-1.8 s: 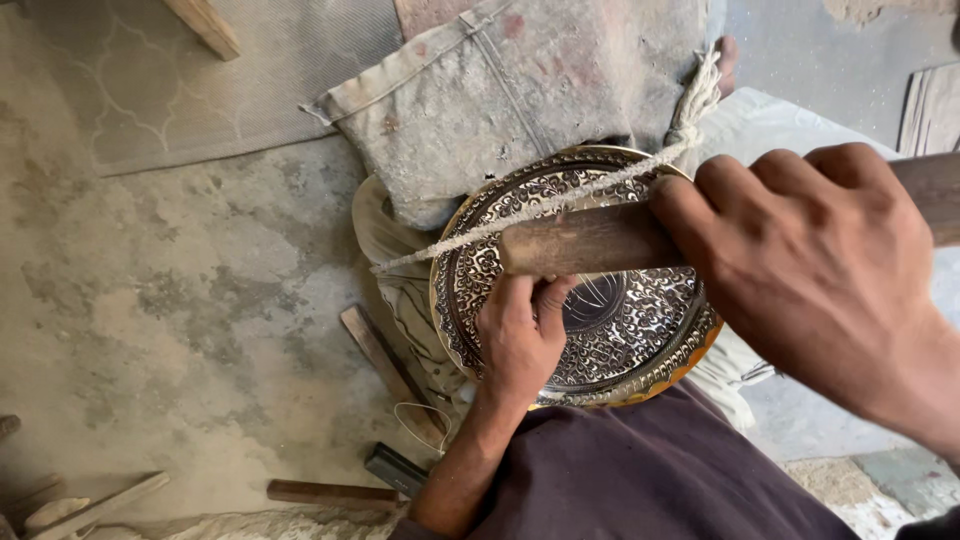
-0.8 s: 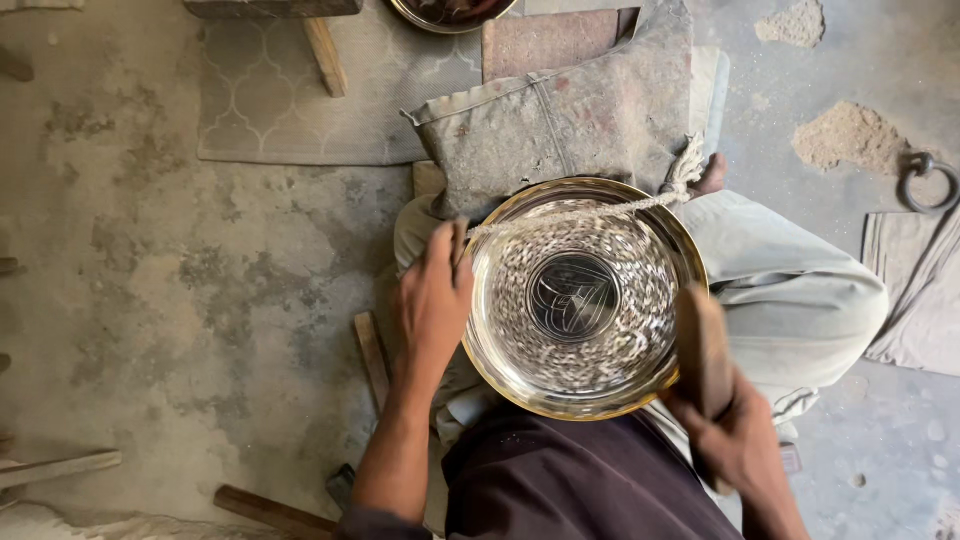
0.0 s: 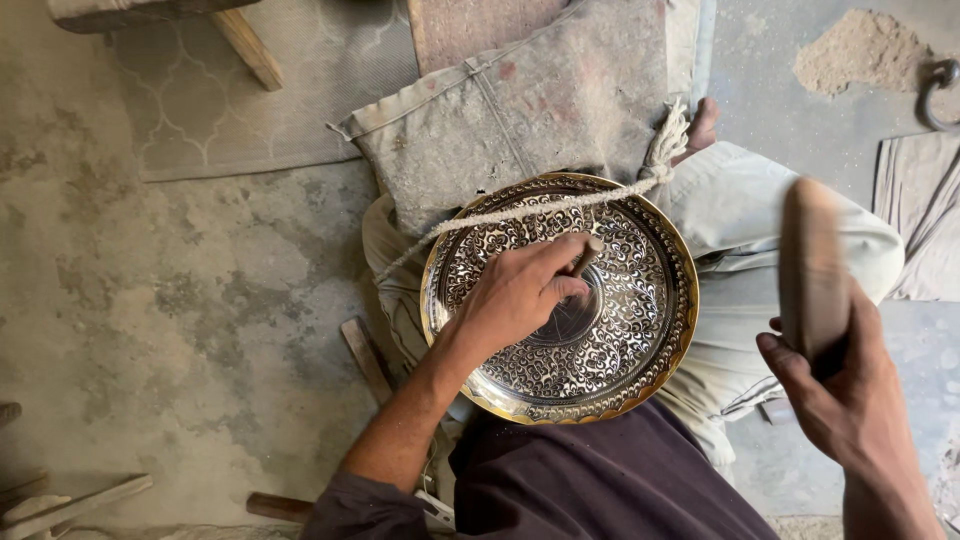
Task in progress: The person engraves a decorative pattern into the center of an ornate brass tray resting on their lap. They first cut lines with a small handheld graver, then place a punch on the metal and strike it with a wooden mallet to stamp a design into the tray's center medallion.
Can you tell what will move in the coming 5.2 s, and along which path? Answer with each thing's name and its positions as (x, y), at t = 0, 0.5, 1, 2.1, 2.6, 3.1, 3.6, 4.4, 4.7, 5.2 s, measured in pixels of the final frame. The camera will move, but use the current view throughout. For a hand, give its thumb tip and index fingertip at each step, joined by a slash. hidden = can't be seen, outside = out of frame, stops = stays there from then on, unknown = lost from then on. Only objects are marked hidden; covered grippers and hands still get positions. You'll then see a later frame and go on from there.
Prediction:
wooden mallet stick: (814, 300) (764, 307) (735, 255) (628, 264) (673, 236) (734, 317) (730, 392) (699, 276) (725, 338) (738, 354)
small engraving punch: (585, 258) (616, 282) (581, 279) hidden (536, 291) (591, 294) (609, 302) (556, 291) (577, 300) (601, 314)
left hand: (589, 284)/(593, 246) (592, 296)/(626, 271) (583, 299)/(585, 269) (542, 311)/(528, 315) (563, 300)/(544, 287) (591, 305)/(604, 274) (586, 308)/(606, 295) (568, 315)/(556, 300) (584, 321)/(595, 297) (580, 322)/(605, 301)
right hand: (762, 347)/(823, 289) (767, 331)/(798, 282) (760, 289)/(747, 237) (652, 276)/(603, 208) (701, 260)/(666, 191) (767, 349)/(772, 288) (732, 413)/(758, 378) (742, 308)/(712, 247) (760, 360)/(753, 304) (728, 370)/(760, 329)

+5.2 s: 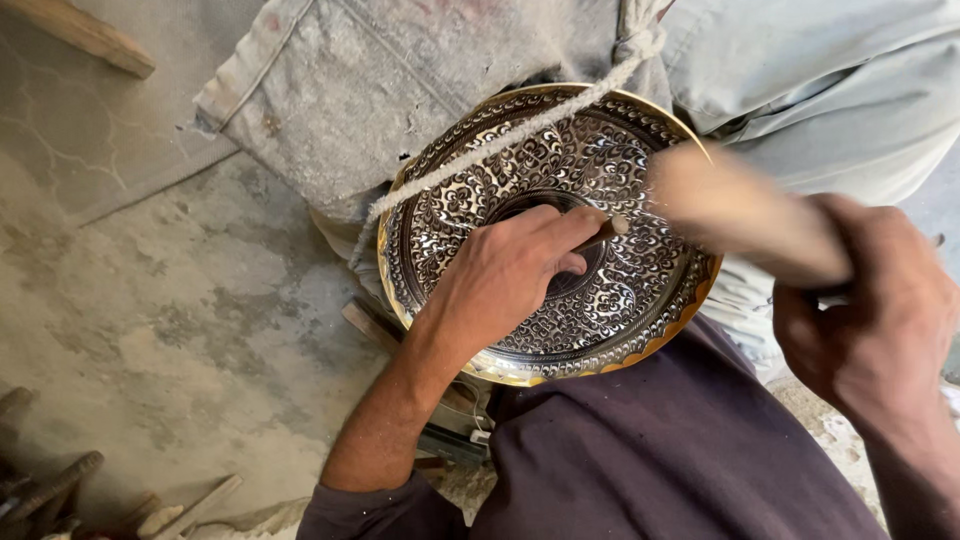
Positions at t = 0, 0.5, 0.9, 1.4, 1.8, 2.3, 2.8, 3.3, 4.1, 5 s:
wooden mallet stick: (787, 240) (861, 199) (853, 207) (757, 243) (753, 239) (754, 202) (816, 179) (735, 265) (801, 196) (813, 117)
small engraving punch: (603, 233) (608, 236) (604, 241) (594, 245) (587, 250) (559, 243) (377, 285) (351, 233) (353, 258) (488, 221)
left hand: (581, 249)/(604, 216) (577, 249)/(607, 221) (571, 252)/(604, 226) (569, 255)/(595, 232) (564, 258)/(588, 234) (559, 267)/(560, 232) (420, 275)/(403, 275) (381, 241)/(351, 227) (387, 270)/(368, 263) (528, 222)/(506, 216)
right hand: (777, 261)/(815, 201) (797, 263)/(823, 205) (786, 272)/(815, 217) (777, 260)/(801, 208) (780, 259)/(784, 216) (750, 236)/(742, 175) (778, 222)/(812, 171) (688, 300)/(719, 262) (726, 217)/(788, 164) (752, 220)/(807, 100)

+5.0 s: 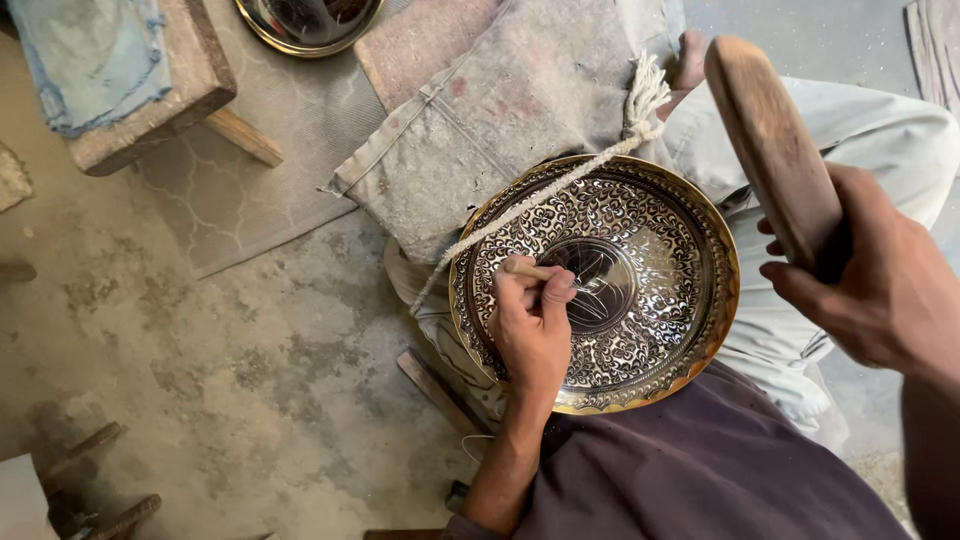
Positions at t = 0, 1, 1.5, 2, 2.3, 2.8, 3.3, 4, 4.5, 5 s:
wooden mallet stick: (795, 187) (703, 205) (794, 280) (823, 393) (852, 355) (814, 306) (693, 228) (876, 178) (655, 227) (639, 239)
small engraving punch: (534, 272) (553, 301) (630, 277) (669, 326) (630, 260) (659, 291) (564, 278) (603, 267) (558, 297) hidden
left hand: (567, 272)/(549, 268) (589, 285)/(569, 271) (617, 296)/(634, 265) (633, 312)/(669, 313) (630, 291)/(633, 251) (622, 285)/(658, 277) (584, 286)/(564, 280) (615, 291)/(604, 247) (582, 295)/(565, 301) (578, 304)/(566, 318)
right hand: (757, 269)/(789, 175) (746, 215)/(655, 161) (814, 327)/(783, 254) (806, 387)/(843, 356) (834, 376)/(867, 346) (823, 317)/(846, 279) (755, 233)/(696, 181) (825, 242)/(822, 186) (698, 235)/(642, 186) (669, 251)/(609, 196)

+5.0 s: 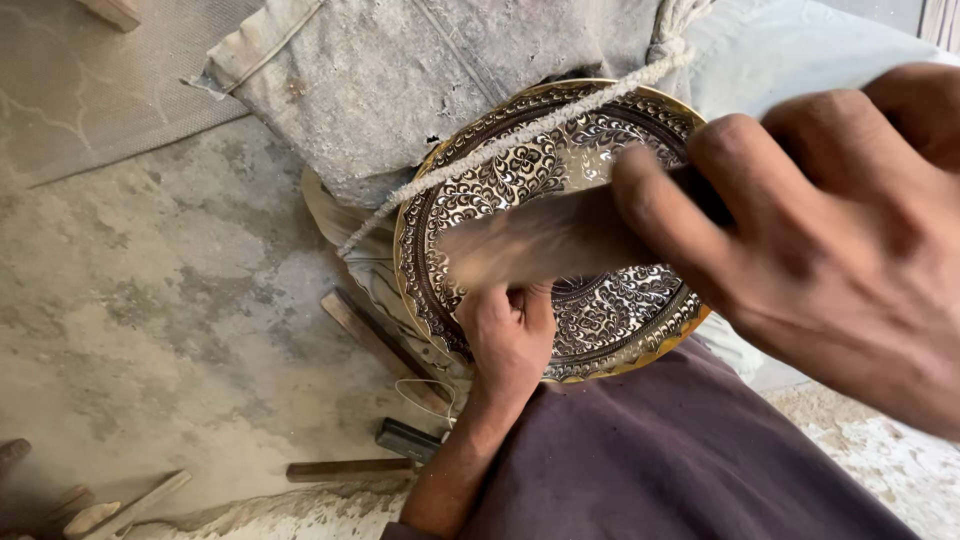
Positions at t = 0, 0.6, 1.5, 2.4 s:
wooden mallet stick: (660, 210) (654, 225) (697, 214) (781, 257)
left hand: (547, 264)/(530, 277) (550, 272)/(529, 264) (566, 279)/(546, 262) (569, 260)/(555, 255)
right hand: (694, 229)/(632, 145) (685, 233)/(642, 153) (713, 221)/(673, 142) (849, 268)/(810, 209)

